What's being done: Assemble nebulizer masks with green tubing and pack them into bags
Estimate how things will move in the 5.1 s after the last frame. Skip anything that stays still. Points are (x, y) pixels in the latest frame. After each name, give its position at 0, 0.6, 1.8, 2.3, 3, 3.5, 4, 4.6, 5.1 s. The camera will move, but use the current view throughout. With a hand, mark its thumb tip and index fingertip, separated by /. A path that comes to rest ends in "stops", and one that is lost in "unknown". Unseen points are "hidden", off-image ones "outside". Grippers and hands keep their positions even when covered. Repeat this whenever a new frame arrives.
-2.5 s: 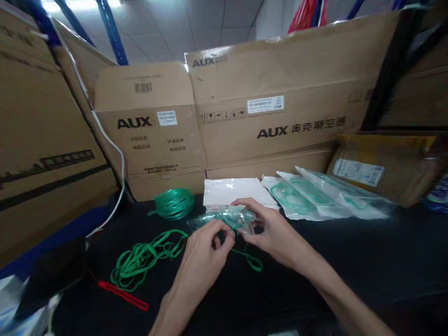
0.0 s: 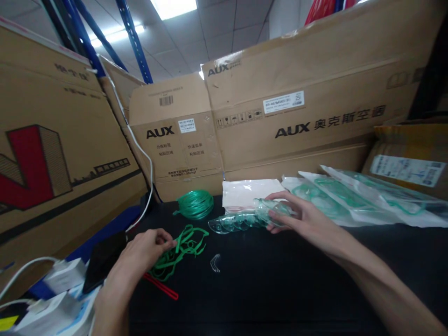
clear nebulizer mask: (272, 212) (253, 226) (256, 225) (255, 229) (258, 226) (260, 231) (265, 235) (259, 228) (264, 225)
metal nose clip: hidden hidden (247, 225) (250, 230) (249, 217) (251, 218) (255, 231) (244, 229) (232, 235)
left hand: (174, 238)/(169, 243) (241, 214)/(244, 237) (248, 223)/(252, 222) (251, 228)/(250, 226) (252, 224)/(251, 226) (255, 224)/(254, 228) (257, 239)/(258, 219) (247, 238)/(251, 220) (236, 240)/(237, 234)
right hand: (267, 211)/(265, 202) (254, 240)/(241, 216) (255, 226)/(246, 214) (250, 225)/(245, 224) (251, 220)/(240, 211) (253, 217)/(240, 214) (255, 220)/(243, 218) (258, 241)/(245, 222) (261, 233)/(256, 223)

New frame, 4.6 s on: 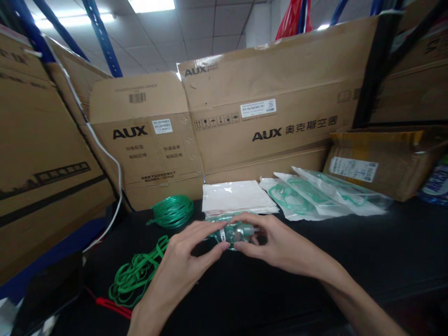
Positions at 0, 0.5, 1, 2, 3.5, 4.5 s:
clear nebulizer mask: (237, 233) (242, 229) (265, 213) (245, 221) (250, 218) hidden
metal nose clip: (223, 235) (210, 243) (195, 274) stops
white and clear packaging bag: (341, 189) (341, 189) (341, 189) (341, 189) (327, 159) (220, 188)
left hand: (225, 244)/(229, 224) (214, 248)/(216, 241) (201, 282)/(205, 270) (235, 220)/(239, 215) (241, 211)/(245, 207) (209, 198)/(205, 200)
right hand: (236, 246)/(223, 227) (240, 237)/(235, 227) (259, 216)/(254, 204) (255, 224)/(246, 214) (324, 140)/(324, 141) (255, 181)/(256, 187)

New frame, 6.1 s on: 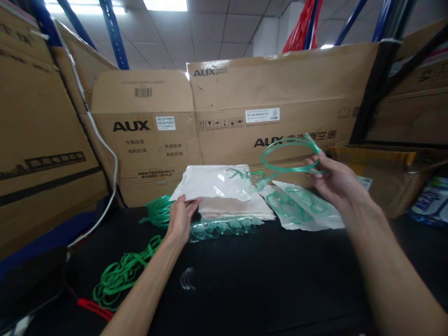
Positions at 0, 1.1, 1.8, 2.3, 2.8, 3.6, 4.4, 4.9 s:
white and clear packaging bag: (214, 184) (232, 197) (232, 198) (231, 200) (236, 198) stops
coiled green tubing: (290, 157) (299, 241) (282, 271) (279, 271) (283, 269) (278, 270) (280, 271) (284, 285)
clear nebulizer mask: (253, 182) (268, 266) (252, 303) (252, 303) (252, 303) (255, 306) (234, 302) (235, 267)
green elastic strap: (238, 175) (243, 247) (236, 280) stops
left hand: (186, 190)/(190, 190) (214, 201)/(213, 198) (236, 207)/(233, 200) (253, 209)/(251, 202) (281, 202)/(275, 196) (264, 318)/(269, 310) (234, 302)/(251, 290) (245, 267)/(241, 253)
right hand: (311, 153)/(314, 160) (322, 224)/(318, 242) (297, 248)/(294, 248) (303, 292)/(282, 271) (296, 330)/(281, 308) (279, 309)/(273, 312) (286, 285)/(281, 293) outside/(289, 311)

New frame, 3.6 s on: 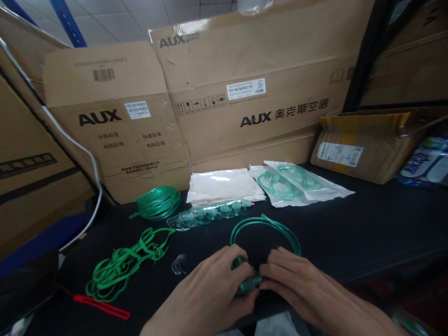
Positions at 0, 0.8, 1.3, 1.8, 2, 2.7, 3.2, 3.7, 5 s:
coiled green tubing: (265, 247) (266, 248) (268, 262) (278, 247) (282, 240) (266, 216) (268, 213) (265, 215) (156, 196)
clear nebulizer mask: (242, 283) (221, 282) (221, 251) (213, 257) (210, 260) stops
left hand: (250, 292)/(255, 285) (222, 281)/(237, 270) (232, 249)/(230, 236) (253, 230)/(242, 207) (271, 218)/(261, 185) (262, 182)/(269, 182) (264, 200)/(274, 196) (262, 197)/(266, 197) (147, 190)/(142, 189)
right hand: (264, 283)/(259, 286) (272, 260)/(267, 268) (293, 314)/(273, 284) (314, 233)/(286, 233) (308, 220)/(269, 226) (266, 191)/(264, 185) (267, 206)/(269, 188) (276, 195)/(279, 215) (150, 175)/(154, 174)

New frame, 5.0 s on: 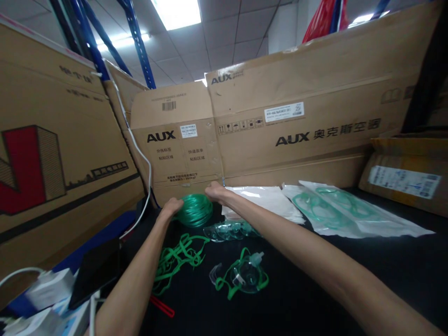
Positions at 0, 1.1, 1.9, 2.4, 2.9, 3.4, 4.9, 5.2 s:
clear nebulizer mask: (247, 273) (264, 242) (272, 232) (279, 235) (286, 239) (282, 246) (295, 230) (293, 239)
green elastic strap: (227, 283) (264, 266) (269, 257) (259, 244) (256, 256) (270, 279) (274, 286) (263, 271)
left hand: (186, 197)/(181, 196) (250, 243)/(256, 242) (261, 252)/(267, 254) (251, 247)/(254, 245) (255, 250)/(257, 255) (264, 248)/(267, 246) (291, 330)/(274, 257) (276, 293)/(272, 277)
right hand: (194, 184)/(195, 184) (265, 249)/(266, 238) (264, 244)/(270, 232) (273, 238)/(280, 228) (274, 238)/(281, 230) (279, 255)/(268, 235) (292, 234)/(280, 217) (288, 244)/(278, 226)

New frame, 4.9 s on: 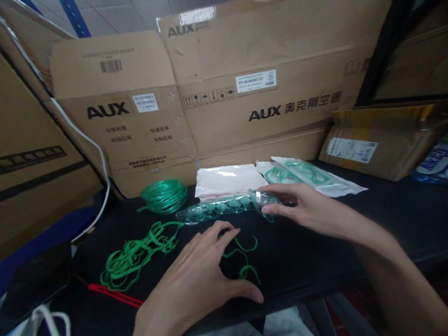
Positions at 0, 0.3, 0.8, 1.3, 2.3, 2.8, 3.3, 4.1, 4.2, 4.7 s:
clear nebulizer mask: (263, 203) (261, 212) (264, 209) (274, 195) (249, 202) (248, 204) (249, 199) (246, 193) stops
green elastic strap: (244, 257) (235, 245) (164, 234) (171, 239) hidden hidden hidden hidden hidden hidden
left hand: (257, 292)/(244, 230) (246, 262)/(243, 248) (178, 222)/(169, 226) (176, 233)/(174, 235) (238, 206)/(239, 198) (237, 205)/(239, 198) (241, 200)/(242, 191) (243, 189)/(243, 187) stops
right hand: (260, 208)/(250, 193) (255, 217)/(248, 201) (257, 213)/(250, 197) (271, 197)/(265, 182) (255, 209)/(249, 196) (257, 210)/(247, 195) (257, 202)/(250, 190) (248, 191)/(245, 182) (247, 191)/(243, 182) (246, 190)/(239, 186)

